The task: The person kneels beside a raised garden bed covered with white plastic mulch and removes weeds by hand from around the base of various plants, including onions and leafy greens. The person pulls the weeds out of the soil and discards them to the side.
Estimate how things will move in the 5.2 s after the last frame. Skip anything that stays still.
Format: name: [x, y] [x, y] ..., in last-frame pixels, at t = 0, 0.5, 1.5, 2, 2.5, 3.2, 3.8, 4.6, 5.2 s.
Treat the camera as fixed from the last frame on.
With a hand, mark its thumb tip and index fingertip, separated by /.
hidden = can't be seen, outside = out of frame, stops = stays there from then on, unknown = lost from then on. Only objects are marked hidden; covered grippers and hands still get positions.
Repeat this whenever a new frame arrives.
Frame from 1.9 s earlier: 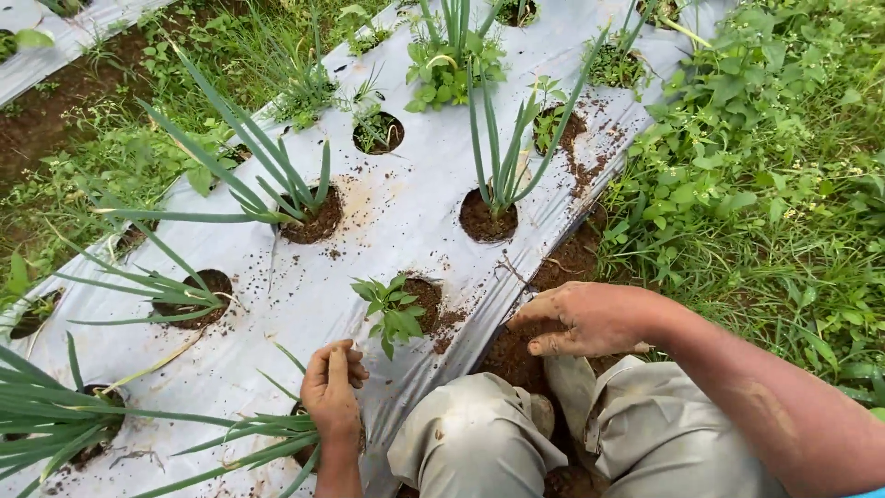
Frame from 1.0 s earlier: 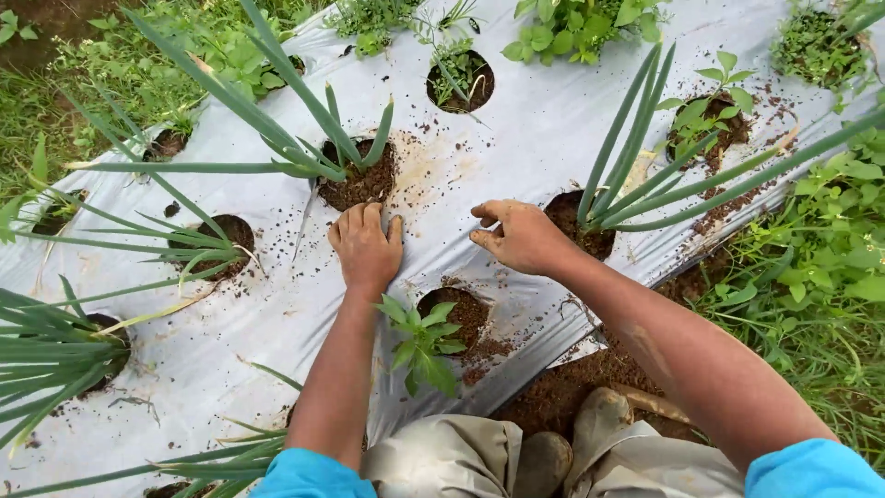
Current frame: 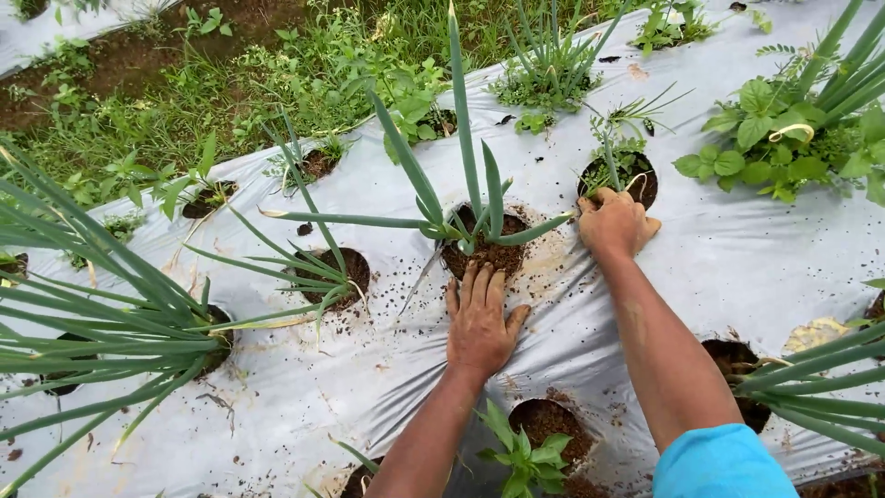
clump of small-leaved weeds: [611, 163] [611, 162] [618, 159] [610, 156] [599, 167] [611, 180] [620, 174] [652, 123] [602, 181]
right hand: [582, 201]/[590, 200] [601, 207]/[605, 203] [707, 175]/[704, 177] [624, 170]/[627, 150] [620, 161]/[609, 163] [644, 177]/[631, 180] [643, 181]/[637, 178] [647, 153]/[643, 151] [613, 188]/[606, 171]

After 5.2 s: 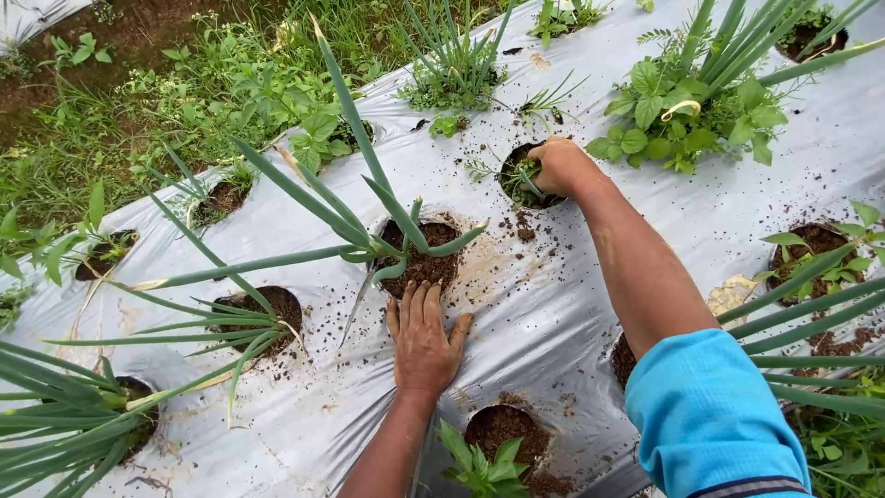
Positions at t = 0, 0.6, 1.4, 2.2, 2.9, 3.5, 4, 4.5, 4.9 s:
clump of small-leaved weeds: [523, 176] [526, 130] [508, 113] [507, 202] [526, 200] [588, 173] [547, 193] [594, 161] [561, 165]
left hand: [472, 317]/[436, 289] [472, 317]/[437, 289] [469, 316]/[434, 285] [472, 315]/[439, 290] [439, 311]/[424, 300] [439, 310]/[431, 306] stops
right hand: [536, 180]/[527, 163] [532, 149]/[535, 142] [507, 129]/[512, 95] [516, 223]/[524, 199] [538, 218]/[545, 207] [601, 190]/[606, 174] [568, 222]/[559, 204] [585, 180]/[607, 162] [575, 179]/[572, 156]

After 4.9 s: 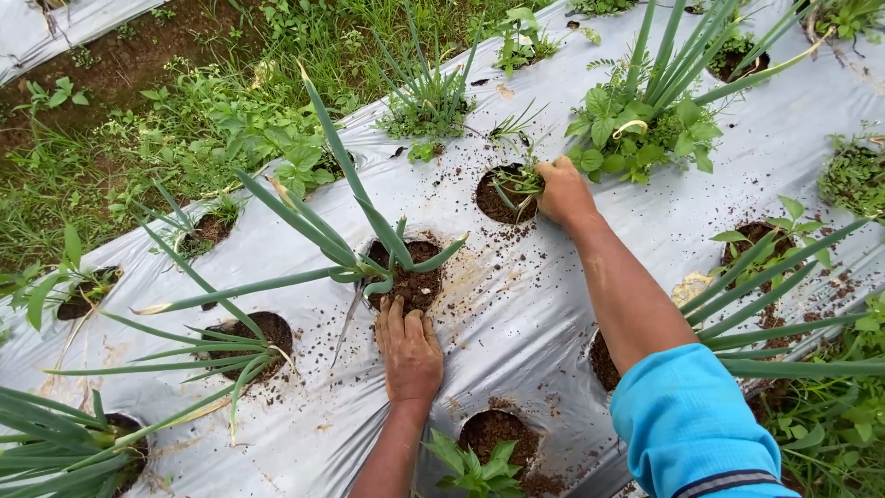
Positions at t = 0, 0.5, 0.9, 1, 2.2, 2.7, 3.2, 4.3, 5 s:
clump of small-leaved weeds: [530, 181] [581, 170] [573, 262] [579, 314] outside outside hidden outside hidden
right hand: [544, 193]/[540, 173] [568, 170]/[596, 179] [561, 274]/[576, 268] [567, 323]/[588, 309] outside outside unknown

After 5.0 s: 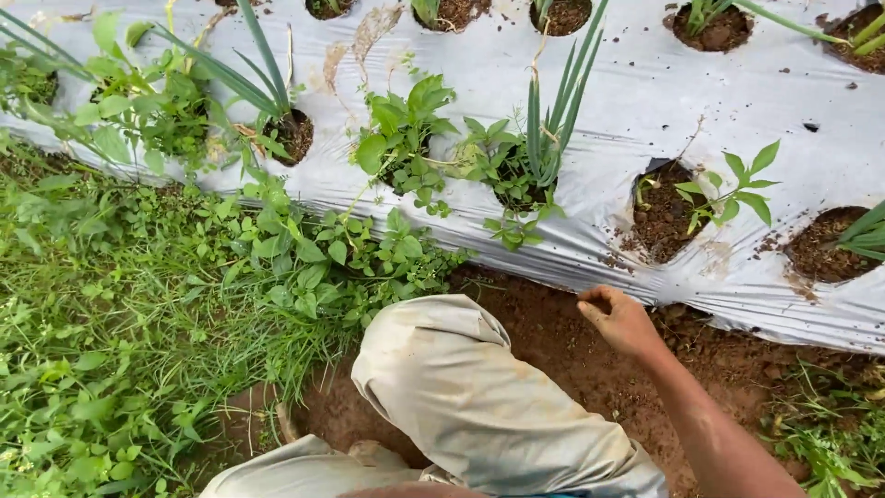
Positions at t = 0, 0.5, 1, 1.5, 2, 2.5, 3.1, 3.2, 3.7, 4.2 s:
right hand: [579, 304]/[581, 300] [583, 186]/[585, 179] [541, 143]/[549, 152] [536, 147]/[541, 151] [543, 133]/[546, 132] [541, 151]/[513, 141] [530, 149]/[523, 146] [531, 151]/[529, 149] [538, 144]/[530, 137] [573, 208]/[596, 198]

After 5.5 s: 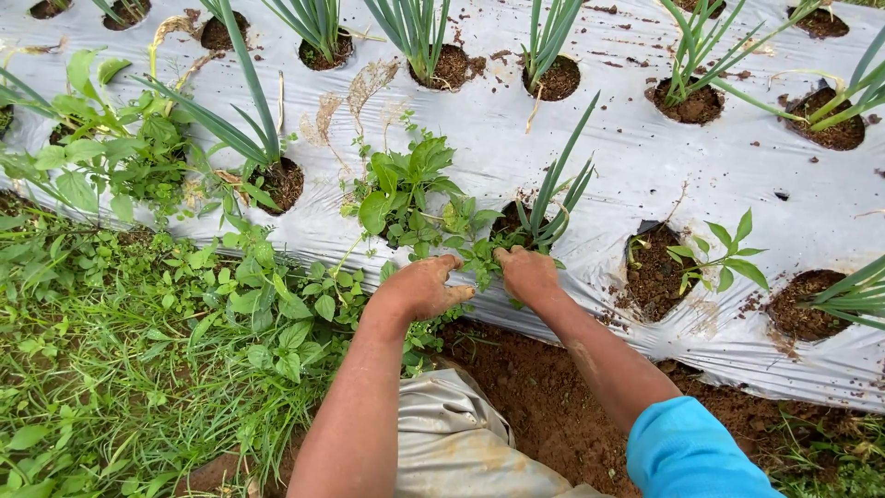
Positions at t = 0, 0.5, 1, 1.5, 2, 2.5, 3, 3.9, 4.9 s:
bunch of broad-leaved weeds: [484, 246] [483, 240] [522, 226] [518, 228] [523, 230] [524, 216] [491, 219] [488, 218] [480, 212]
left hand: [481, 289]/[458, 267] [489, 288]/[470, 266] [484, 286]/[465, 266] [483, 292]/[466, 272] [475, 295]/[460, 277] [473, 298]/[458, 277] [465, 299]/[449, 276] [460, 298]/[444, 275] [456, 303]/[439, 278]
right hand: [514, 267]/[503, 258] [506, 269]/[503, 249] [517, 244]/[519, 243] [518, 249]/[526, 248] [526, 253]/[527, 254] [515, 218]/[526, 215] [508, 251]/[512, 221] [518, 234]/[515, 220] [519, 209]/[522, 216]

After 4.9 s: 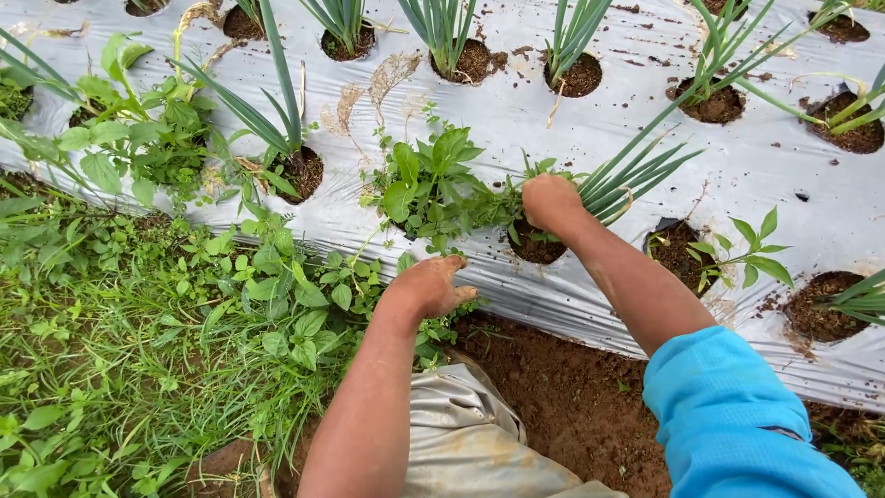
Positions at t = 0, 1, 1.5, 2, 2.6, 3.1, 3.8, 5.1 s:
bunch of broad-leaved weeds: [503, 203] [542, 315] [661, 355] outside hidden hidden hidden hidden
left hand: [479, 292]/[460, 268] [490, 293]/[470, 264] [504, 302]/[475, 271] [497, 308]/[484, 278] [473, 319]/[448, 295] [389, 354]/[368, 340] [404, 339]/[390, 322] [423, 316]/[390, 297]
right hand: [537, 204]/[540, 211] [573, 350]/[565, 333] [677, 402]/[684, 386] outside [584, 406]/[584, 374] [476, 331]/[473, 316] [512, 341]/[495, 323] [632, 330]/[612, 306]

